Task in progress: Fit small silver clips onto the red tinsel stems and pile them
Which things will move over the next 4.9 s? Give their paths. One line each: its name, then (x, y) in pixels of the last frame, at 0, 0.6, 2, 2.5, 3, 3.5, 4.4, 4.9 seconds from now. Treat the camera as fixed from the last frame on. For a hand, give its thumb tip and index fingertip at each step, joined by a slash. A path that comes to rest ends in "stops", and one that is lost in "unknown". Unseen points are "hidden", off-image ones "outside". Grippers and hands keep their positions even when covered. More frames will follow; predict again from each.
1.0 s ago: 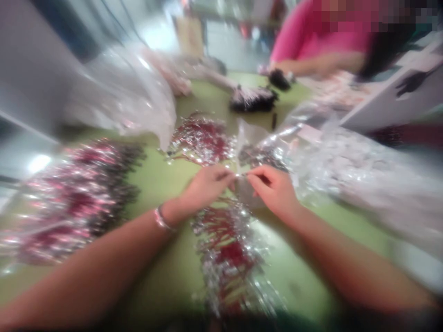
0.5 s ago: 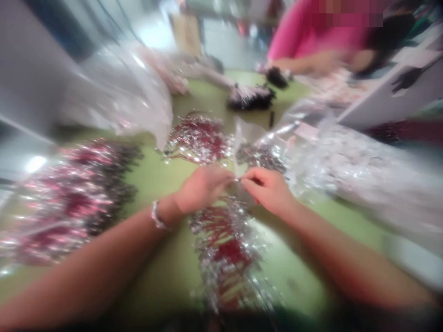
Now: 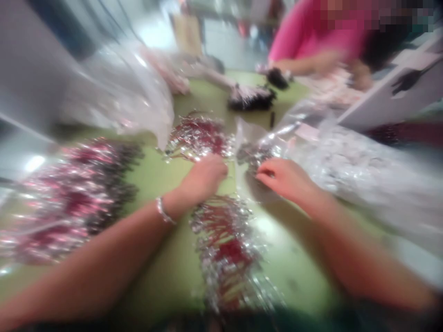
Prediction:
red tinsel stem: hidden (217, 163) (223, 164) (227, 172) (229, 174) (230, 189) (217, 197) hidden
small silver clip: hidden hidden (240, 174) (241, 173) (242, 174) (241, 189) hidden hidden
left hand: (224, 172)/(223, 180) (218, 165)/(218, 168) (229, 167)/(235, 167) (234, 173)/(230, 184) (233, 176)/(231, 186) (232, 190)/(235, 192) (224, 167)/(224, 172) (221, 157)/(224, 158)
right hand: (258, 176)/(258, 179) (261, 183)/(262, 185) (243, 181)/(235, 182) (246, 175)/(242, 175) (247, 176)/(244, 182) (244, 189)/(251, 200) (249, 172)/(249, 176) (251, 171)/(249, 171)

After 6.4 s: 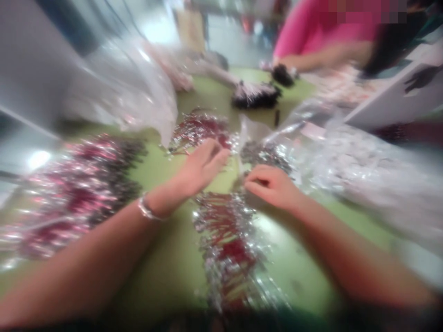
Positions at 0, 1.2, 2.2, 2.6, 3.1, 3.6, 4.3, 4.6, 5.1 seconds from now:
red tinsel stem: (220, 149) (232, 177) (224, 184) (224, 184) (219, 196) hidden hidden hidden hidden
small silver clip: (244, 181) (243, 175) (240, 189) (240, 189) (232, 196) hidden hidden hidden hidden
red tinsel stem: hidden hidden hidden hidden (221, 156) (232, 172) (233, 186) (220, 195) hidden
small silver clip: hidden hidden hidden hidden hidden (243, 171) (243, 186) (236, 192) hidden
left hand: (225, 151)/(221, 158) (236, 175)/(232, 187) (225, 169)/(222, 174) (227, 172)/(222, 176) (224, 158)/(226, 162) (238, 174)/(238, 180) (235, 188)/(238, 191) (232, 163)/(227, 168) (221, 165)/(220, 170)
right hand: (249, 180)/(248, 187) (249, 178)/(242, 180) (253, 174)/(253, 175) (256, 172)/(254, 179) (235, 200)/(231, 201) (250, 175)/(243, 176) (248, 187)/(246, 193) (241, 190)/(242, 197) (252, 170)/(251, 174)

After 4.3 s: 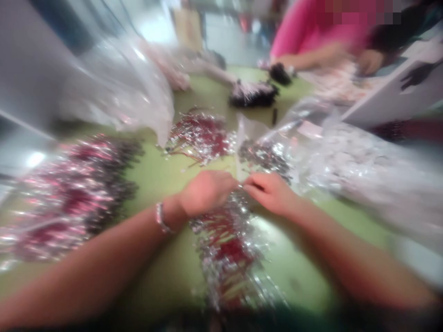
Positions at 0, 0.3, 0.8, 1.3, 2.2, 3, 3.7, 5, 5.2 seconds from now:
red tinsel stem: (230, 185) (218, 194) hidden hidden hidden hidden hidden hidden hidden
small silver clip: (241, 184) (234, 191) hidden hidden hidden hidden hidden hidden hidden
red tinsel stem: hidden hidden (219, 155) (227, 165) (229, 173) (217, 194) hidden hidden hidden
red tinsel stem: hidden hidden hidden hidden hidden (220, 158) (227, 167) (212, 190) (212, 190)
small silver clip: hidden hidden hidden hidden hidden (256, 163) (240, 167) (232, 194) hidden
left hand: (232, 186)/(236, 190) (229, 162)/(225, 167) (219, 164)/(218, 169) (230, 170)/(226, 175) (233, 173)/(234, 179) (219, 168)/(218, 173) (230, 170)/(230, 177) (218, 159)/(221, 160) (215, 163)/(214, 165)
right hand: (246, 186)/(244, 192) (238, 189)/(240, 196) (250, 168)/(249, 172) (249, 170)/(245, 172) (247, 175)/(242, 178) (257, 165)/(255, 170) (247, 171)/(243, 172) (251, 174)/(251, 182) (259, 168)/(259, 174)

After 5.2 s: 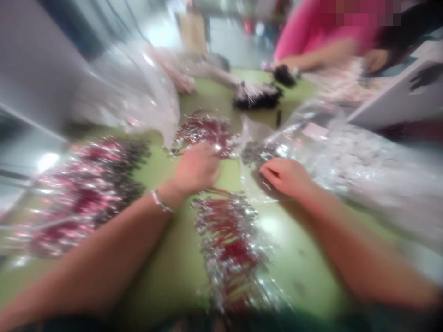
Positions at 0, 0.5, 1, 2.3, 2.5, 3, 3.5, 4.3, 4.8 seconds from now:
red tinsel stem: hidden hidden (210, 152) (223, 161) (232, 169) (236, 174) (240, 168) (239, 174) (238, 176)
small silver clip: hidden hidden hidden hidden (255, 165) (250, 174) (249, 169) (251, 172) (250, 174)
left hand: (219, 164)/(218, 167) (219, 156)/(223, 153) (219, 149)/(221, 153) (231, 159)/(233, 169) (239, 171)/(243, 175) (239, 176)/(245, 178) (240, 167)/(247, 169) (246, 176)/(243, 187) (237, 178)/(242, 186)

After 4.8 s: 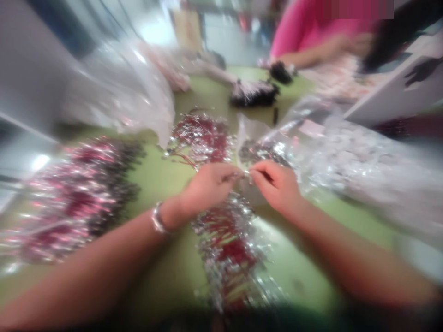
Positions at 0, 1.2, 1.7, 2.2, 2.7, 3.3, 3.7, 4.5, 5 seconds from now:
red tinsel stem: hidden hidden (225, 170) (231, 176) (232, 185) (218, 202) (216, 200) hidden hidden
small silver clip: hidden hidden (248, 177) (242, 174) (243, 184) (231, 198) hidden hidden hidden
left hand: (234, 177)/(239, 185) (228, 173)/(238, 170) (231, 169)/(231, 178) (238, 176)/(235, 187) (231, 190)/(231, 193) (223, 169)/(225, 171) (220, 167)/(219, 170) (219, 162)/(220, 165) (223, 154)/(226, 157)
right hand: (252, 172)/(249, 178) (248, 176)/(250, 184) (249, 178)/(253, 181) (248, 177)/(245, 179) (246, 185)/(250, 194) (233, 200)/(233, 205) (260, 171)/(261, 174) (259, 166)/(253, 166) (258, 166)/(251, 166)

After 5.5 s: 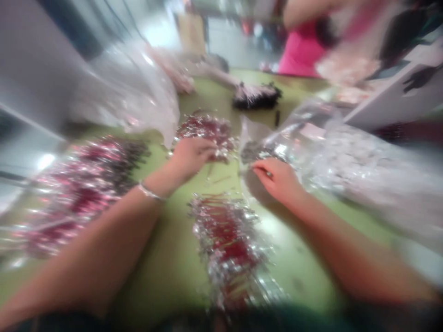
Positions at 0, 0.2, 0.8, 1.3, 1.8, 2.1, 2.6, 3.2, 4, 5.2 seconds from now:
red tinsel stem: (212, 150) (217, 152) (219, 158) (234, 175) (234, 186) (226, 195) hidden hidden hidden hidden
small silver clip: (251, 167) (250, 168) (248, 173) (248, 172) (245, 185) hidden hidden hidden hidden hidden
red tinsel stem: hidden hidden hidden hidden hidden hidden (217, 162) (231, 167) (235, 183) hidden
small silver clip: hidden hidden hidden hidden hidden hidden (261, 162) (251, 167) (245, 182) hidden
left hand: (214, 148)/(218, 147) (222, 155)/(223, 153) (220, 160)/(220, 164) (243, 177)/(241, 183) (228, 189)/(232, 190) (233, 184)/(225, 191) (221, 168)/(213, 171) (236, 168)/(238, 175) (238, 182)/(238, 183) (236, 171)/(238, 180)
right hand: (258, 170)/(250, 170) (257, 171)/(249, 172) (254, 174)/(248, 176) (255, 174)/(249, 176) (248, 185)/(247, 191) (270, 160)/(266, 164) (262, 167)/(259, 170) (257, 170)/(251, 171) (249, 181)/(251, 191) (255, 173)/(250, 173)

